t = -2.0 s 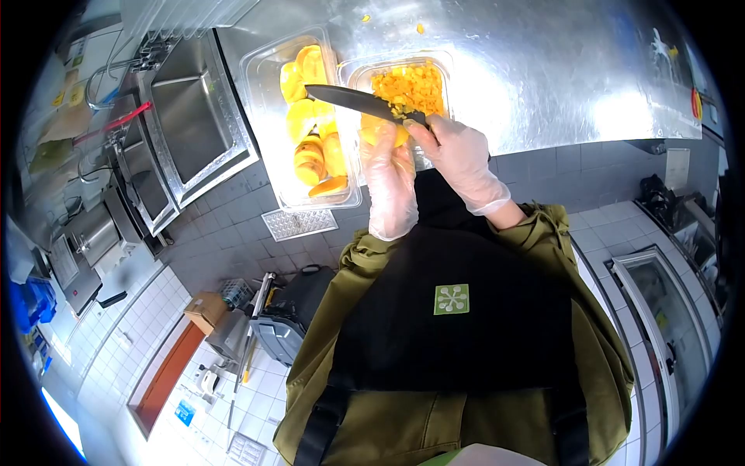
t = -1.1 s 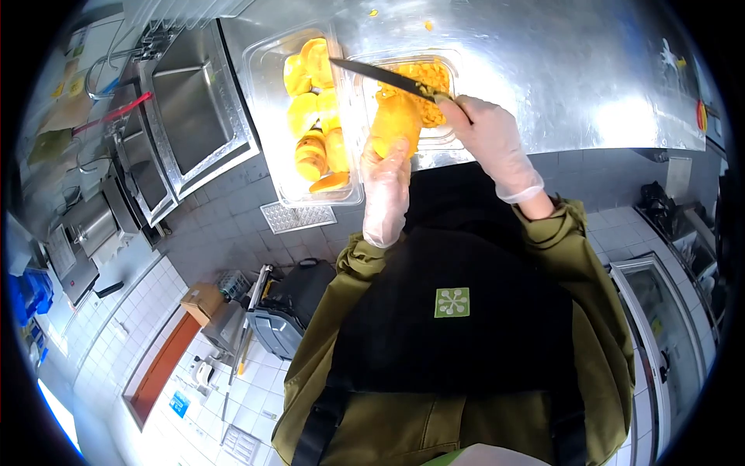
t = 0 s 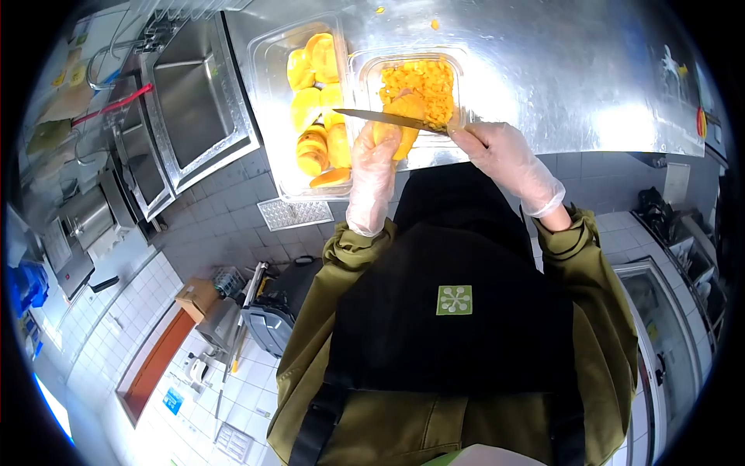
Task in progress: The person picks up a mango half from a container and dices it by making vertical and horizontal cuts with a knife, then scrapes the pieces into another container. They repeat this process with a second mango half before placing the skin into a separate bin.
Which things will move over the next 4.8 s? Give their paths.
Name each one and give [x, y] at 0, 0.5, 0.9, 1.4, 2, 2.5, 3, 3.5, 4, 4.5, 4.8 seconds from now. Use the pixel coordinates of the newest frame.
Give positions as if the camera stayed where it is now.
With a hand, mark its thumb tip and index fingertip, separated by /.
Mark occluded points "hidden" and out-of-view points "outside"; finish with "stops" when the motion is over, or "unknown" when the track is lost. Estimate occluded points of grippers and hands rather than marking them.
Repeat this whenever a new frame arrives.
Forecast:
black-handled kitchen knife: [396, 120] [379, 112] [363, 111] [377, 116] [369, 82] [388, 83] [396, 82] [383, 101] [376, 99] [420, 76] [397, 95]
mango half: [400, 122] [391, 118] [388, 125] [391, 123] [402, 127] [402, 128] [384, 113] [389, 95] [384, 94] [402, 99] [395, 100]
left hand: [397, 129]/[395, 107] [393, 127]/[393, 108] [394, 134]/[392, 115] [391, 131]/[392, 113] [404, 138]/[404, 127] [399, 140]/[397, 122] [369, 123]/[370, 101] [390, 112]/[385, 93] [387, 109]/[386, 96] [375, 109]/[397, 92] [381, 108]/[396, 91]
right hand: [454, 135]/[467, 142] [426, 132]/[457, 137] [398, 134]/[431, 133] [421, 137]/[451, 142] [396, 108]/[426, 114] [426, 106]/[448, 118] [442, 104]/[457, 138] [435, 139]/[452, 149] [422, 127]/[437, 129] [459, 115]/[455, 133] [447, 141]/[457, 155]

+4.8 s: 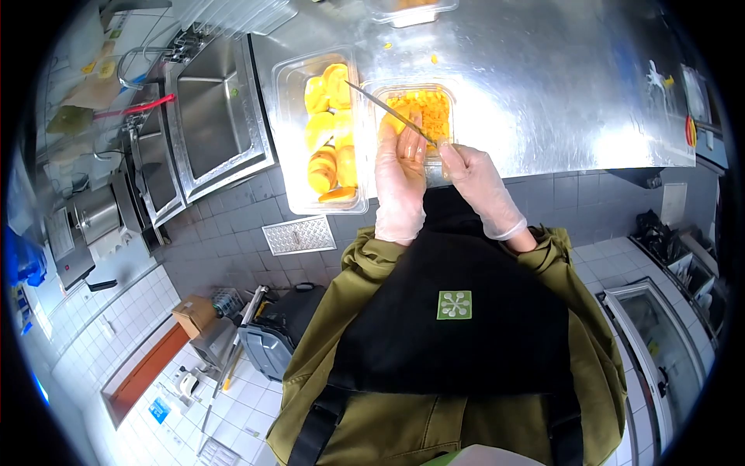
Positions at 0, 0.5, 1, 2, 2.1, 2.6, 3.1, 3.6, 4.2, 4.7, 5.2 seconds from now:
black-handled kitchen knife: [399, 116] [395, 124] [399, 100] [429, 134] [406, 126] [481, 140] [422, 107] [458, 98] [474, 102] [459, 94] [424, 124]
mango half: [320, 128] [320, 128] [320, 128] [320, 128] [320, 128] [320, 128] [320, 128] [320, 128] [316, 129] [308, 124] [395, 99]
left hand: [386, 127]/[399, 115] [398, 131]/[398, 121] [404, 129]/[405, 122] [423, 138]/[418, 119] [448, 163]/[445, 136] [408, 131]/[407, 134] [405, 133]/[402, 126] [412, 140]/[410, 138] [319, 122]/[315, 117] [305, 124]/[312, 101] [359, 84]/[395, 67]
right hand: [439, 153]/[449, 169] [431, 153]/[436, 153] [432, 138]/[442, 144] [441, 151]/[462, 151] [450, 152]/[461, 146] [515, 165]/[529, 164] [448, 140]/[439, 153] [480, 133]/[466, 146] [494, 142]/[476, 150] [487, 151]/[483, 125] [492, 191]/[464, 157]

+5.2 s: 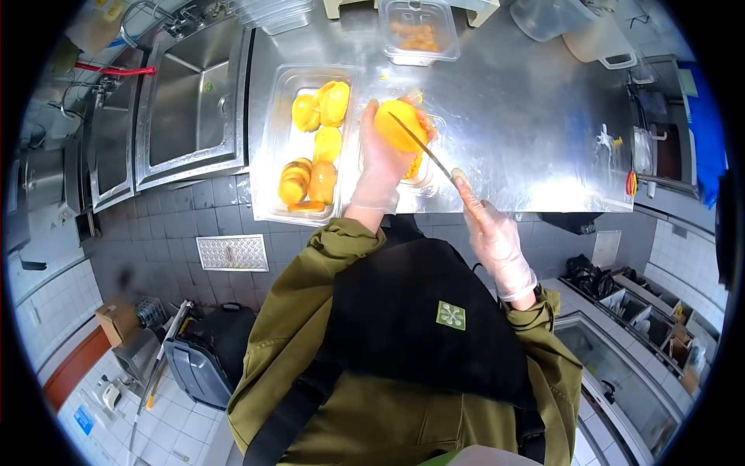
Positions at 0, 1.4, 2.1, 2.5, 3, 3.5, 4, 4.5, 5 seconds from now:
black-handled kitchen knife: [426, 150] [444, 173] [446, 173] [439, 170] [442, 150] [449, 172] [444, 167] [448, 154] [439, 137]
mango half: [399, 125] [399, 116] [406, 116] [411, 117] [414, 123] [403, 121] [399, 122] [407, 124] [413, 133]
left hand: [374, 103]/[412, 98] [373, 92]/[411, 93] [382, 91]/[423, 92] [387, 93]/[429, 95] [384, 93]/[431, 100] [371, 97]/[426, 103] [373, 98]/[420, 106] [381, 102]/[431, 104] [396, 110]/[426, 105]
right hand: [471, 213]/[458, 181] [487, 237]/[478, 201] [490, 237]/[481, 204] [484, 236]/[473, 203] [487, 230]/[481, 193] [490, 245]/[484, 210] [483, 235]/[477, 198] [488, 230]/[482, 192] [471, 192]/[476, 170]

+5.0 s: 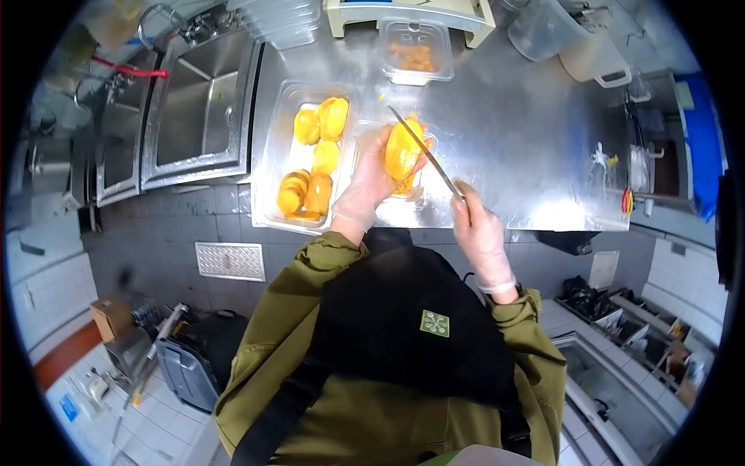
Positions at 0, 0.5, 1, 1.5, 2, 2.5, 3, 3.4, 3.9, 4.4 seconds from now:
black-handled kitchen knife: [426, 151] [409, 148] [401, 151] [409, 149] [401, 152] [403, 153] [405, 151] [397, 152] [412, 150] [426, 146]
mango half: [404, 148] [406, 153] [402, 153] [415, 152] [410, 152] [408, 151] [423, 153] [423, 152] [419, 144] [414, 148]
right hand: [456, 204]/[461, 182] [431, 181]/[442, 182] [426, 179]/[436, 182] [424, 174]/[433, 179] [420, 176]/[430, 180] [427, 184]/[436, 191] [423, 183]/[431, 183] [419, 186]/[427, 191] [429, 182]/[437, 189] [440, 176]/[451, 184]

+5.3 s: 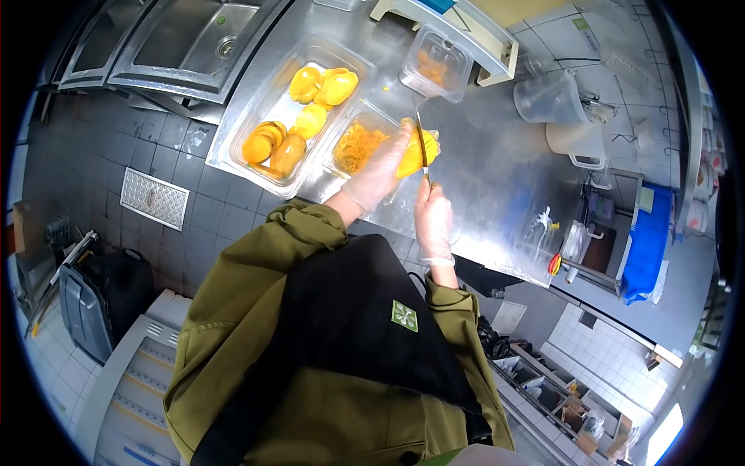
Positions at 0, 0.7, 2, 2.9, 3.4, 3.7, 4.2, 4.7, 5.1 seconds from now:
black-handled kitchen knife: [423, 146] [430, 149] [436, 137] [417, 135] [391, 151] [390, 152] [378, 138] [397, 153] [383, 150]
mango half: [417, 153] [410, 151] [405, 148] [397, 151] [388, 144] [398, 138] [392, 151] [387, 149] [386, 156]
left hand: [405, 125]/[428, 134] [401, 122]/[425, 134] [393, 117]/[414, 129] [393, 158]/[398, 150] [388, 150]/[389, 143] [397, 154]/[398, 139] [387, 167]/[393, 155] [384, 159]/[385, 145] [386, 165]/[384, 150]
right hand: [424, 184]/[426, 196] [432, 185]/[433, 196] [423, 170]/[421, 174] [414, 154]/[412, 172] [416, 185]/[403, 207] [412, 185]/[402, 198] [393, 166]/[394, 180] [418, 177]/[399, 196] [399, 179]/[396, 193]

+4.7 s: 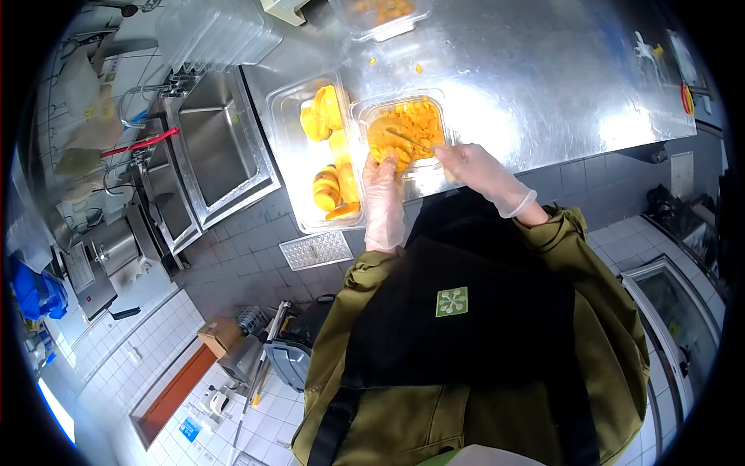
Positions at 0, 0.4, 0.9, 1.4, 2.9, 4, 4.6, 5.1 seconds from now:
black-handled kitchen knife: [402, 136] [394, 138] [409, 131] [403, 147] [397, 133] [391, 142] [380, 119] [379, 129]
mango half: [391, 140] [398, 145] [382, 141] [388, 137] [394, 136] [396, 145] [400, 155] [390, 153]
left hand: [393, 154]/[388, 136] [400, 156]/[394, 139] [384, 159]/[376, 137] [394, 150]/[390, 137] [403, 148]/[397, 133] [397, 158]/[399, 140] [405, 163]/[406, 152] [388, 161]/[387, 142]
right hand: [438, 143]/[444, 169] [429, 153]/[447, 160] [442, 149]/[446, 172] [442, 170]/[450, 189] [434, 153]/[445, 161] [430, 155]/[447, 158] [407, 138]/[429, 144] [415, 144]/[429, 149]

